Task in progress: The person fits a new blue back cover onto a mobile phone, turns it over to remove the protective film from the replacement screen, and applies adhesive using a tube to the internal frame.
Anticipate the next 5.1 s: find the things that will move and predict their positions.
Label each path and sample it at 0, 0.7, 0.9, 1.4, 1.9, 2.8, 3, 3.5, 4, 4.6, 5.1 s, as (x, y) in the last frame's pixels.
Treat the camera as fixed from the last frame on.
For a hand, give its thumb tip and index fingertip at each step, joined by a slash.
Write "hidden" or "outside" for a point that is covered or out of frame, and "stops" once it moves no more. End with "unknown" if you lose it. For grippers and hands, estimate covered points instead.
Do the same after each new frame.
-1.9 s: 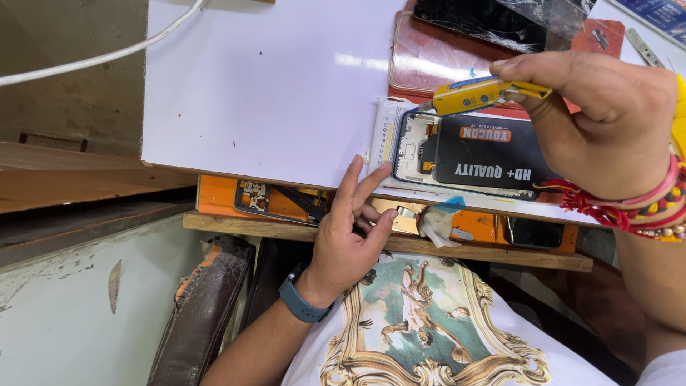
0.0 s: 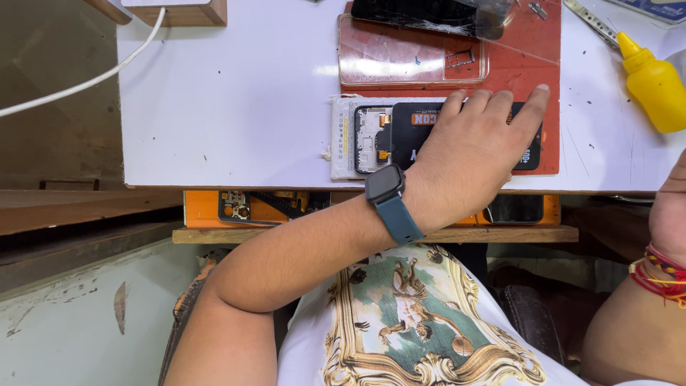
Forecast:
yellow adhesive tube: hidden (661, 107) (645, 111) (477, 153) (434, 151) (427, 152) (431, 154) (438, 157) (450, 156) (470, 157) (492, 156)
black replacement phone screen with printed film: (466, 136) (504, 104) (483, 103) (350, 102) stops
left hand: (496, 151)/(542, 83) (524, 172)/(533, 56) (492, 171)/(502, 53) (376, 174)/(331, 59) (368, 178)/(324, 65) stops
right hand: outside outside/(677, 77) (675, 105)/(653, 88) (504, 144)/(503, 123) (442, 132)/(439, 110) (437, 134)/(435, 117) (450, 143)/(446, 126) (459, 145)/(456, 132) (476, 145)/(473, 130) (502, 144)/(494, 132) (520, 140)/(516, 131)

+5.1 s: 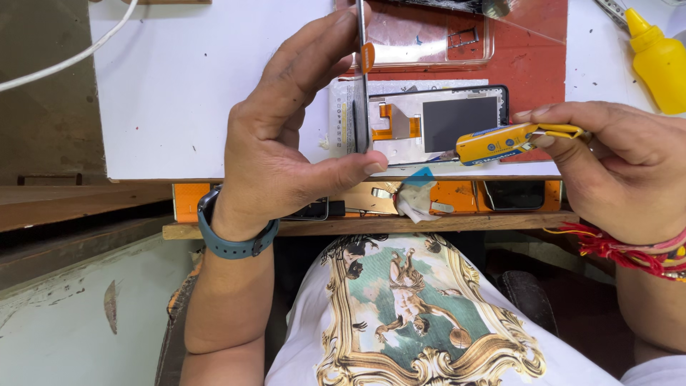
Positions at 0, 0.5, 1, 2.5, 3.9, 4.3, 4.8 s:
yellow adhesive tube: (510, 142) (538, 143) (549, 139) (586, 137) (602, 133) (600, 127) (582, 98)
right hand: (541, 123)/(538, 114) (568, 130)/(566, 118) (584, 129)/(586, 115) (618, 120)/(625, 99) (630, 113)/(635, 89) (635, 121)/(635, 96) (621, 94)/(631, 80)

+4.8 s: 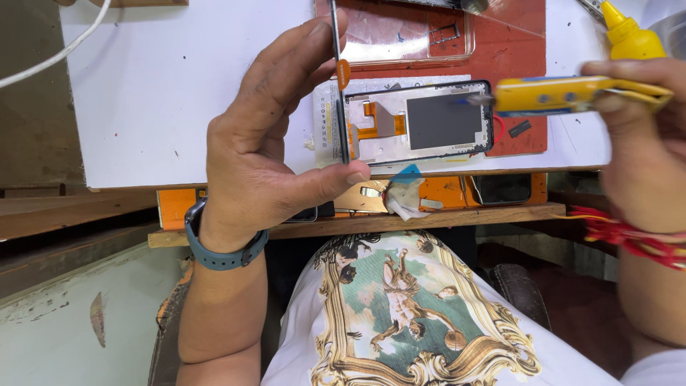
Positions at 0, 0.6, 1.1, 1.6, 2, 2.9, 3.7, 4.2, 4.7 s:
yellow adhesive tube: (566, 95) (412, 93) (411, 94) (402, 95) (406, 95) (434, 93) (461, 93) (471, 93) (449, 93)
right hand: (604, 91)/(613, 77) (434, 84)/(433, 65) (441, 94)/(438, 75) (429, 88)/(423, 70) (436, 92)/(429, 72) (464, 93)/(468, 82) (500, 89)/(496, 83) (519, 96)/(507, 84) (494, 97)/(484, 83)

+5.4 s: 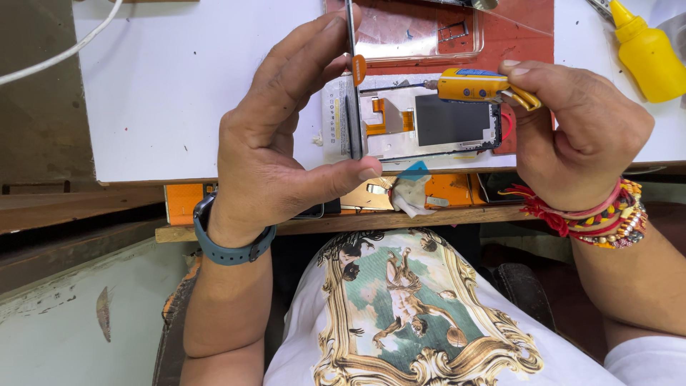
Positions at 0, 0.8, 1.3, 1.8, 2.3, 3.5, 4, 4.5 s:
yellow adhesive tube: (482, 86) (518, 84) (549, 84) (570, 85) (571, 84) (577, 97) (578, 87) (617, 66)
right hand: (526, 87)/(523, 79) (574, 95)/(561, 81) (599, 95)/(594, 90) (611, 112)/(611, 96) (615, 110)/(615, 94) (620, 119)/(621, 105) (622, 117)/(623, 100) (657, 103)/(660, 78)

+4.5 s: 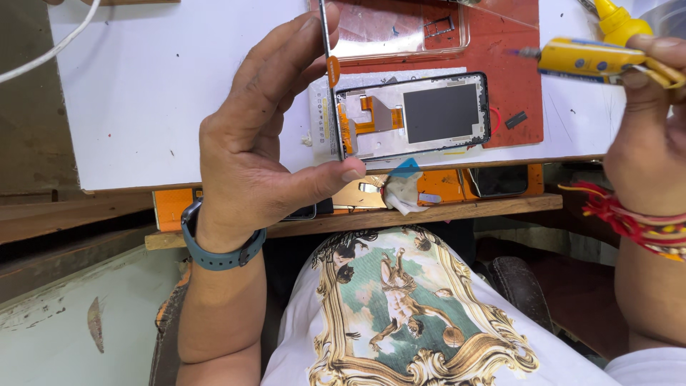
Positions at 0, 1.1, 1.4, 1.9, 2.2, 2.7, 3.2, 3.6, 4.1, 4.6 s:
yellow adhesive tube: (598, 61) (586, 132) (519, 143) (425, 148) (424, 148) (431, 147) (439, 144) (453, 143) (472, 141) (491, 139)
left hand: (363, 171)/(309, 43) (363, 170)/(307, 46) (361, 171)/(306, 49) (363, 173)/(308, 50) (363, 178)/(310, 53) (360, 178)/(310, 58) (362, 178)/(310, 60) (362, 177)/(309, 58) stops
right hand: (639, 96)/(641, 72) (622, 121)/(628, 109) (551, 132)/(558, 120) (450, 138)/(451, 128) (449, 136)/(450, 127) (457, 133)/(457, 117) (468, 128)/(467, 116) (485, 126)/(484, 115) (508, 125)/(509, 112) (522, 121)/(525, 110)

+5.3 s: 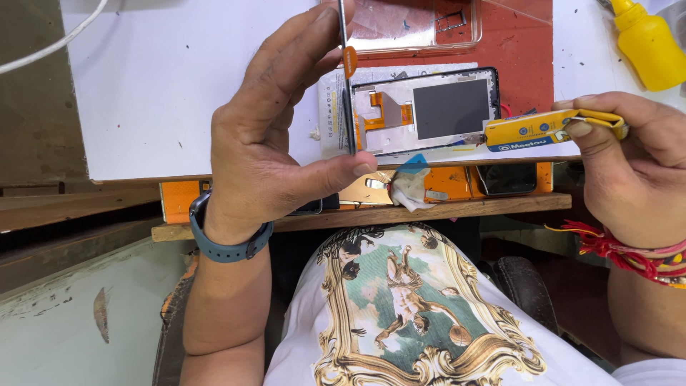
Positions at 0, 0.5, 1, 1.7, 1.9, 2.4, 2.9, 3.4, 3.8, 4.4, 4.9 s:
yellow adhesive tube: (541, 130) (541, 130) (541, 130) (598, 157) (655, 154) (638, 86) (559, 52) (548, 38) hidden hidden hidden
black replacement phone screen with printed film: (350, 82) (348, 81) (346, 82) (344, 79) (349, 80) (346, 79) (352, 81) (415, 90) (458, 89) (463, 96) (437, 105)
right hand: (575, 122)/(586, 102) (573, 119)/(580, 103) (575, 120)/(583, 105) (622, 141)/(623, 127) (627, 131)/(625, 117) outside/(669, 56) (597, 52)/(615, 27) (595, 100)/(632, 30) (486, 166)/outside (518, 144)/(490, 25) (511, 145)/(490, 75)

